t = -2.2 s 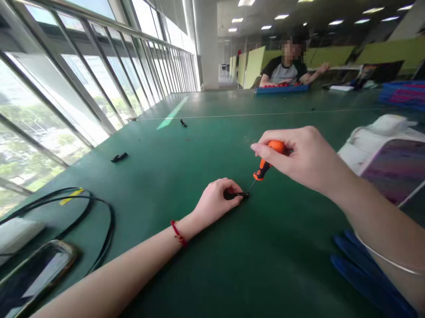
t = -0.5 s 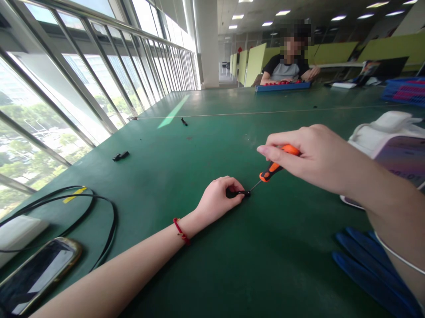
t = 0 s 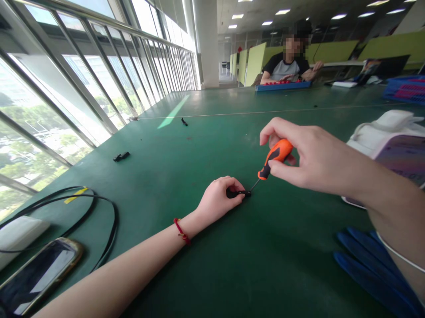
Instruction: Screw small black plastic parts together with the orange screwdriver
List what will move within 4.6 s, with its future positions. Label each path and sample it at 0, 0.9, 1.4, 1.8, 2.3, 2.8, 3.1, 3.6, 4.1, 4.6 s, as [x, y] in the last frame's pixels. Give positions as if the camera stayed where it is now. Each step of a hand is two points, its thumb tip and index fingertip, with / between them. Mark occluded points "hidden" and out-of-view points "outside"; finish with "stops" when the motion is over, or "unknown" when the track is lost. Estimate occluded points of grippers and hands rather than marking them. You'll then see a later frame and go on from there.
orange and black screwdriver: [272, 161] [274, 163] [272, 165] [273, 164] [274, 165] [271, 162] [269, 163] [272, 165] [271, 164] [257, 153]
right hand: [267, 162]/[264, 151] [267, 162]/[270, 155] [262, 155]/[269, 161] [263, 158]/[266, 159] [261, 155]/[269, 161] [265, 161]/[264, 147] [264, 164]/[265, 151] [265, 161]/[266, 158] [257, 158]/[265, 161] [251, 150]/[250, 146]

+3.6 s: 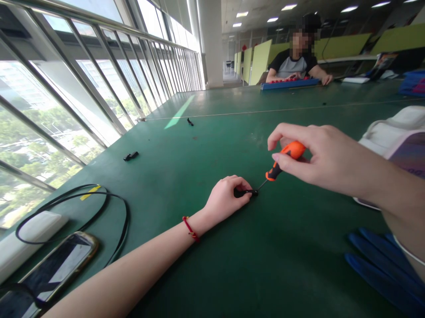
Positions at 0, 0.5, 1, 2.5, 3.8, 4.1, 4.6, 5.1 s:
orange and black screwdriver: [281, 163] [280, 163] [265, 151] [271, 157] [270, 152] [270, 152] [269, 151] [259, 144]
small black plastic assembly: [247, 192] [247, 192] [242, 188] [242, 187] [244, 184] [245, 185] [242, 185] [238, 184]
left hand: [249, 195]/[251, 194] [249, 194]/[252, 193] [243, 189]/[246, 189] [243, 190]/[246, 188] [243, 189]/[248, 176] [245, 187]/[251, 182] [243, 189]/[248, 186] [235, 188]/[242, 181]
right hand: [274, 159]/[275, 156] [266, 156]/[274, 159] [259, 149]/[258, 145] [260, 145]/[270, 154] [264, 142]/[270, 151] [266, 142]/[271, 149] [265, 141]/[268, 151] [257, 146]/[251, 147]

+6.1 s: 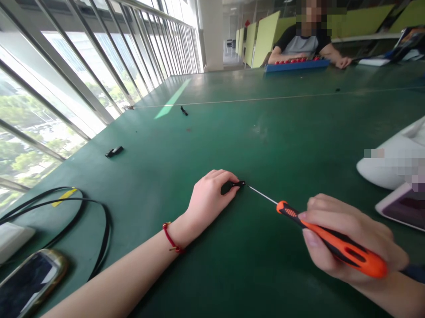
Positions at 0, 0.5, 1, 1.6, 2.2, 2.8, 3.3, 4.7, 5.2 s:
orange and black screwdriver: [322, 234] [312, 228] [310, 229] [310, 231] [311, 218] [311, 227] [312, 216] hidden hidden
right hand: [303, 224]/[295, 222] [295, 220]/[294, 223] [292, 221]/[294, 225] [292, 227]/[298, 211] [298, 215]/[307, 203] [290, 218]/[290, 215] [295, 220]/[314, 201] unknown

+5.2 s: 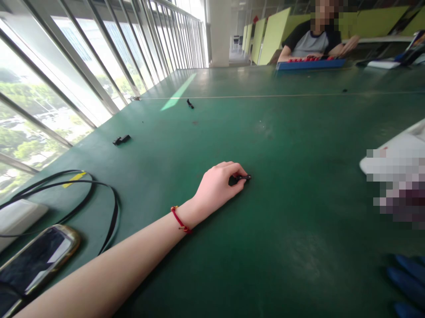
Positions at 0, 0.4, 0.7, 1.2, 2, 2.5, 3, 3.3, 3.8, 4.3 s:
orange and black screwdriver: hidden hidden [320, 217] [316, 210] [314, 199] [311, 210] [312, 208] [314, 208] [315, 199] [315, 213]

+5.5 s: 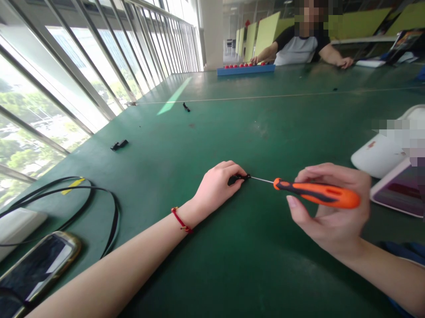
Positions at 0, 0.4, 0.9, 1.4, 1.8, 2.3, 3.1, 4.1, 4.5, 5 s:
orange and black screwdriver: [308, 191] [308, 208] [306, 205] [308, 195] [304, 199] [305, 190] [306, 211] [308, 209] [281, 175] [267, 172]
right hand: [285, 198]/[303, 174] [281, 199]/[289, 180] [284, 196]/[289, 186] [286, 188]/[290, 191] [290, 197]/[283, 191] [290, 200]/[303, 182] [280, 201]/[287, 186] [285, 196]/[284, 189] [269, 178]/[268, 176] [252, 180]/[252, 174]

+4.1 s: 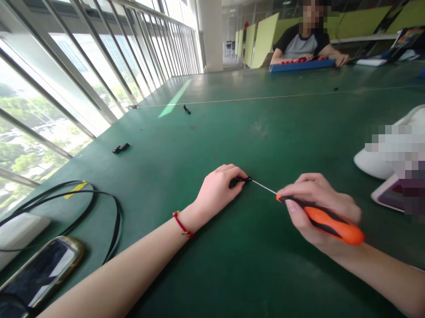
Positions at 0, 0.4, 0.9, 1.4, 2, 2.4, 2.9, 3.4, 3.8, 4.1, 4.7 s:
orange and black screwdriver: [312, 213] [283, 177] [269, 174] [263, 179] [267, 179] [274, 175] [266, 182] [276, 174] stops
small black plastic assembly: [241, 179] [241, 180] [244, 179] [246, 179] [247, 180] [247, 182] [248, 185] [248, 185] [229, 168] [161, 149] [139, 159]
left hand: [241, 182]/[247, 182] [242, 183]/[249, 181] [245, 181]/[247, 181] [246, 181]/[247, 180] [247, 183]/[248, 181] [244, 184]/[245, 184] [246, 187]/[247, 187] [248, 189]/[248, 188] [230, 173]/[232, 173] [169, 152]/[166, 151] [145, 155]/[138, 156]
right hand: [288, 200]/[287, 193] [271, 180]/[270, 178] [254, 182]/[254, 176] [254, 184]/[251, 180] [255, 182]/[254, 180] [262, 178]/[260, 176] [255, 188]/[254, 184] [264, 178]/[261, 175] [265, 178]/[260, 176] stops

